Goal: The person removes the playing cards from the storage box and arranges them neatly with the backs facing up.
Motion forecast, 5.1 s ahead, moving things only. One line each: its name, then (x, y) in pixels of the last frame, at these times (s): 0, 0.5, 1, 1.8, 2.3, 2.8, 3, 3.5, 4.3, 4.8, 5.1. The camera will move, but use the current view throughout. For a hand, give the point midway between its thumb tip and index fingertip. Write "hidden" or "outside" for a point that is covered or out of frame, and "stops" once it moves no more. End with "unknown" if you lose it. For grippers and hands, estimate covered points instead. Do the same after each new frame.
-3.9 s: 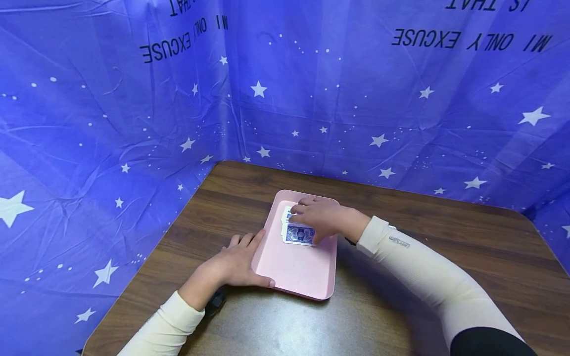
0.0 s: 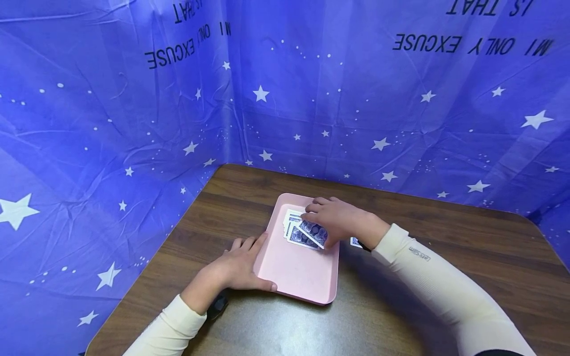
blue-backed playing card: (314, 232) (329, 228) (343, 226) (374, 231) (397, 238) (413, 245) (417, 248) stops
right hand: (311, 235) (326, 229) (340, 227) (371, 232) (394, 239) (409, 247) (413, 249) stops

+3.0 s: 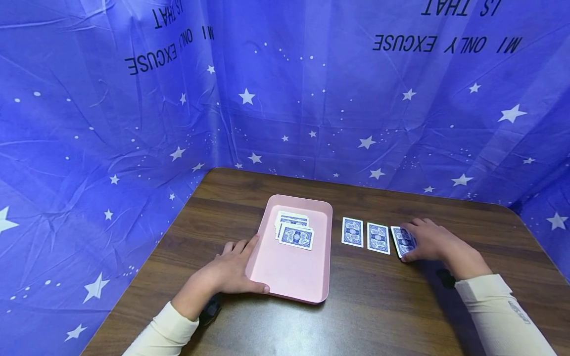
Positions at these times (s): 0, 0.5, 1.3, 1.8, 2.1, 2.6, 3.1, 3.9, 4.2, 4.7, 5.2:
right hand: (402, 244) (407, 246) (408, 245) (405, 244) (405, 245) (404, 245) (404, 244) (378, 227) (360, 225) (335, 226) (319, 229)

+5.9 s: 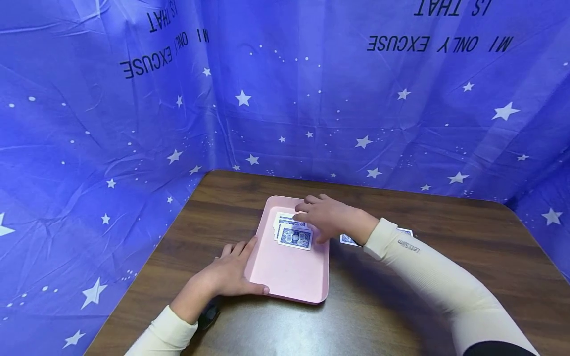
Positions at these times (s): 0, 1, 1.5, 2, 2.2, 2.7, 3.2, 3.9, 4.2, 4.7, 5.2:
blue-backed playing card: (296, 237) (295, 238) (295, 238) (295, 238) (296, 238) (298, 239) (301, 236) (309, 233) (311, 233) (320, 232) (332, 231)
right hand: (303, 233) (295, 244) (294, 245) (295, 243) (296, 243) (297, 243) (300, 239) (308, 236) (309, 235) (317, 234) (331, 232)

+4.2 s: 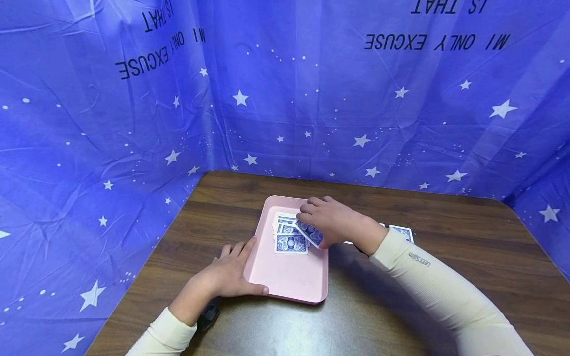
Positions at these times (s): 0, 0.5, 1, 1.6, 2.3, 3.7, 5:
blue-backed playing card: (310, 232) (319, 232) (331, 230) (357, 229) (391, 236) (434, 246) (434, 247)
right hand: (308, 235) (316, 234) (330, 231) (355, 230) (389, 237) (431, 249) (430, 250)

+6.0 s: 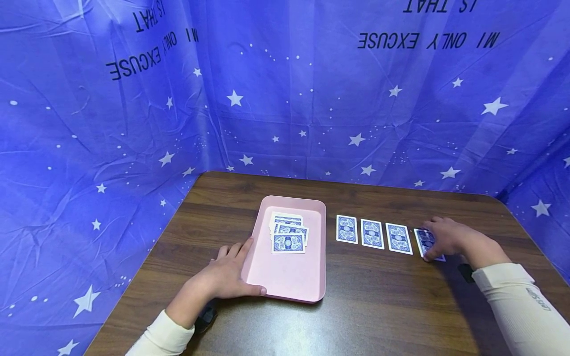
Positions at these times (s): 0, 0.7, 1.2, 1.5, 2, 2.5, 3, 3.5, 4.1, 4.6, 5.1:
right hand: (425, 245) (394, 230) (369, 224) (352, 222) (323, 221) (304, 231) (293, 240) (288, 247) stops

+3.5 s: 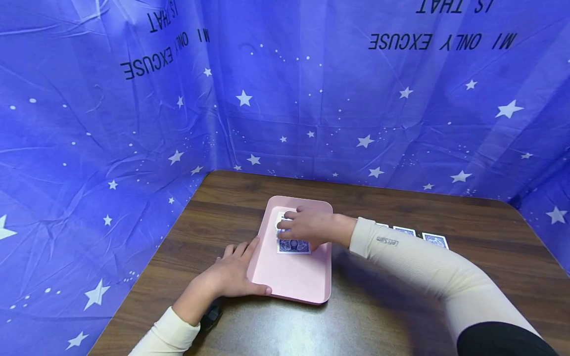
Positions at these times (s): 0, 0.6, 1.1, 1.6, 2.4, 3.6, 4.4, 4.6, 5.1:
blue-backed playing card: (294, 243) (294, 243) (294, 244) (294, 243) (303, 238) (325, 229) (355, 229) (368, 232) (397, 235)
right hand: (294, 247) (294, 249) (293, 251) (292, 251) (303, 242) (322, 230) (353, 229) (366, 232) (395, 235)

